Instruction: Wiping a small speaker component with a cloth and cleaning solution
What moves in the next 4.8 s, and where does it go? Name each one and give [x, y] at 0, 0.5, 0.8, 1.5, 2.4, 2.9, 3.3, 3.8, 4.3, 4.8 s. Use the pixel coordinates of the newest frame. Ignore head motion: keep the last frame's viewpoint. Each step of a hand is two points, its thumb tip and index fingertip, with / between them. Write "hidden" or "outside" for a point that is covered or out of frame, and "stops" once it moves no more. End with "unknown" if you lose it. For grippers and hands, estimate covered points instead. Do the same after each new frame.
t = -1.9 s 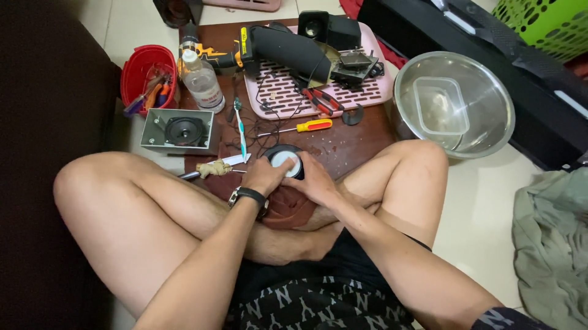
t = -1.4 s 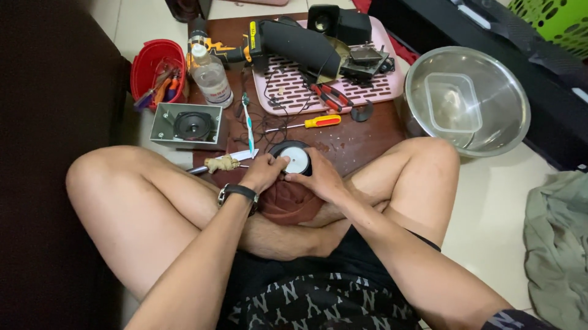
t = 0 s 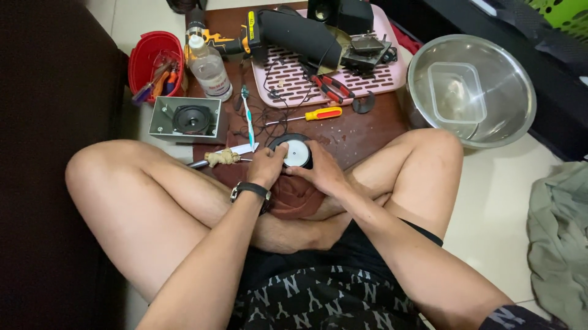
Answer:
small tan wiping pad: [285, 146] [285, 152] [287, 156] [283, 149] [284, 150] [288, 156] [289, 151] [289, 142] [300, 156] [306, 152]
left hand: [284, 146]/[280, 163] [283, 154]/[279, 164] [288, 155]/[279, 166] [281, 150]/[278, 165] [284, 151]/[275, 164] [288, 156]/[278, 169] [289, 153]/[277, 168] [289, 142]/[279, 158] [306, 154]/[275, 155] [309, 146]/[275, 147]

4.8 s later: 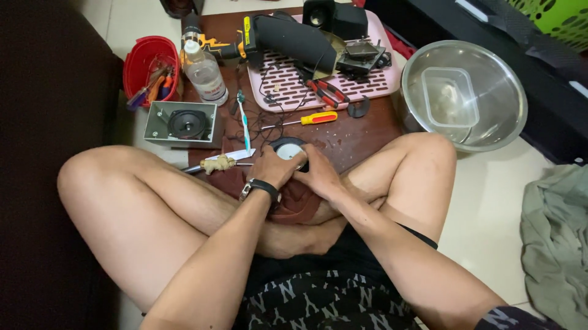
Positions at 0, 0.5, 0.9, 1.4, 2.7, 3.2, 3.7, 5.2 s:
small tan wiping pad: [301, 156] [297, 144] [299, 147] [292, 140] [300, 152] [290, 148] [291, 159] [295, 160]
left hand: [305, 151]/[271, 151] [298, 142]/[272, 148] [304, 146]/[273, 151] [295, 141]/[275, 151] [302, 148]/[273, 153] [295, 148]/[277, 158] [294, 159]/[277, 164] [302, 160]/[279, 163]

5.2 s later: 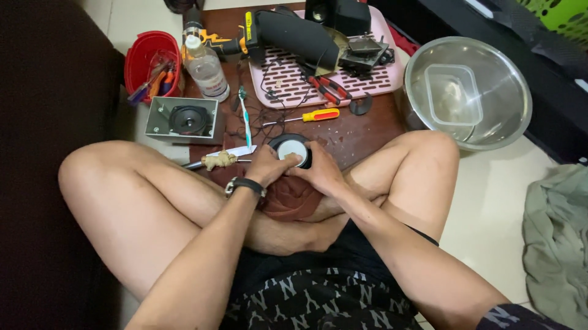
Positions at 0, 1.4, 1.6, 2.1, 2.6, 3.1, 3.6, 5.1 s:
small tan wiping pad: [296, 158] [296, 149] [292, 155] [292, 149] [287, 147] [292, 155] [294, 147] [292, 143]
left hand: [303, 157]/[280, 160] [300, 148]/[279, 157] [293, 154]/[277, 160] [296, 147]/[275, 156] [289, 146]/[277, 158] [292, 151]/[278, 159] [293, 146]/[276, 154] [296, 142]/[271, 153]

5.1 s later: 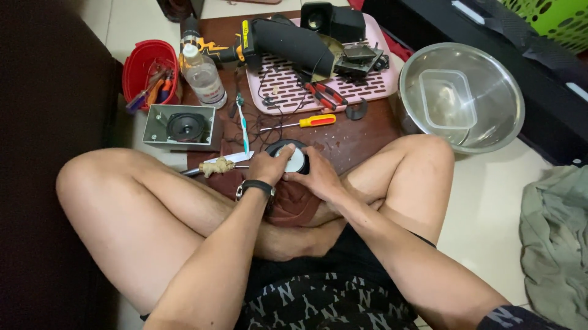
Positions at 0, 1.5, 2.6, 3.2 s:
small tan wiping pad: [290, 148] [278, 161] [280, 168] [279, 168]
left hand: [293, 147]/[269, 159] [276, 160]/[277, 160] [284, 171]/[274, 172] [282, 166]/[275, 174]
right hand: [282, 176]/[302, 152] [278, 181]/[292, 144] stops

